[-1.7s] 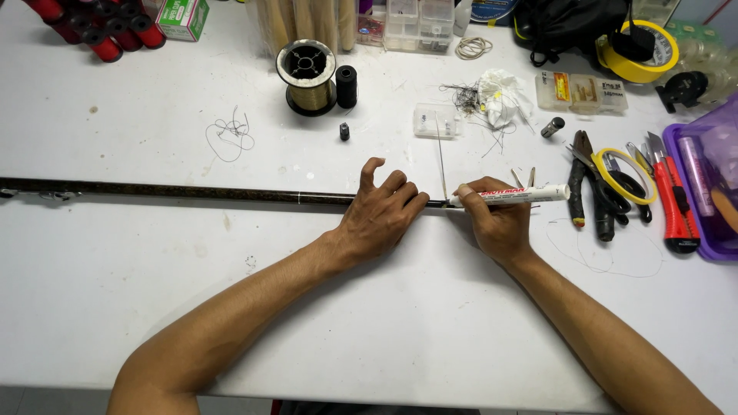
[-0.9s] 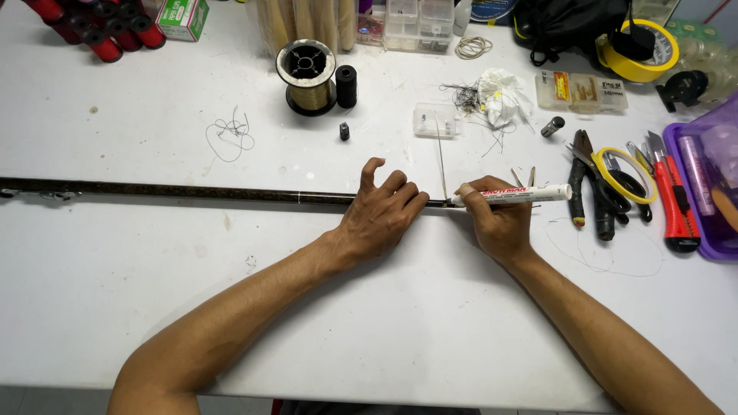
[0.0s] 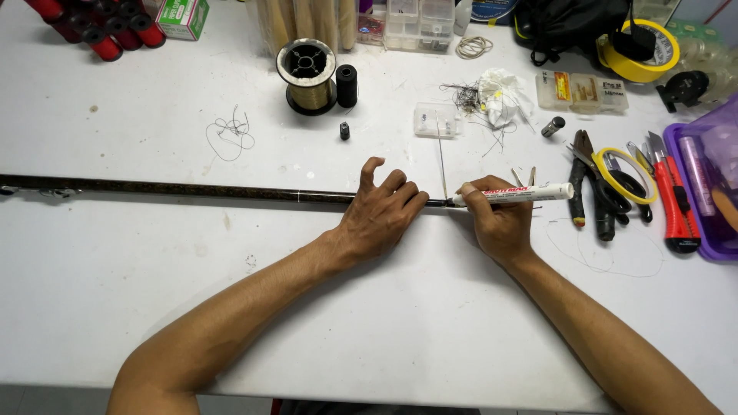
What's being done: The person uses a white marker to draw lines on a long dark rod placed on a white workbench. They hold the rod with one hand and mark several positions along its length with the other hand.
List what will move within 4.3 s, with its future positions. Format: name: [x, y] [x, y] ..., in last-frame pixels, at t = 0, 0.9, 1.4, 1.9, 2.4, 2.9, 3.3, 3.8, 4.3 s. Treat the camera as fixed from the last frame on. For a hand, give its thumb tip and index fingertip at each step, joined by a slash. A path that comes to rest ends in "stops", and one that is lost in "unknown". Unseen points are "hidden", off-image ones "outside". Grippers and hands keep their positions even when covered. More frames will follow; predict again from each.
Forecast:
white marker pen: [510, 195] [511, 195] [511, 196] [511, 196] [510, 196] [509, 197] [509, 196] [524, 205] [496, 219]
right hand: [464, 184]/[461, 199] [466, 184]/[464, 200] [467, 183]/[462, 198] [465, 185]/[462, 199] [462, 187]/[461, 203] [462, 184]/[460, 201] [460, 187]/[460, 204] [489, 173]/[486, 162] [471, 210]/[463, 191]

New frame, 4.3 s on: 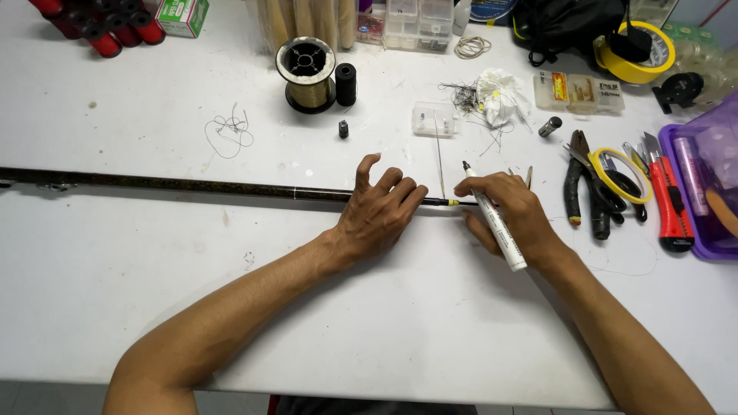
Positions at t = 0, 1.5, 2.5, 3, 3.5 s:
white marker pen: [494, 218] [484, 222] [528, 211] [548, 199] [515, 202]
left hand: [405, 196]/[416, 196] [404, 199]/[412, 199] [394, 195]/[402, 197] [392, 195]/[405, 193] [399, 190]/[410, 182]
right hand: [469, 208]/[461, 189] [464, 205]/[457, 191] [497, 208]/[494, 187] [514, 201]/[515, 177] [498, 197]/[489, 178]

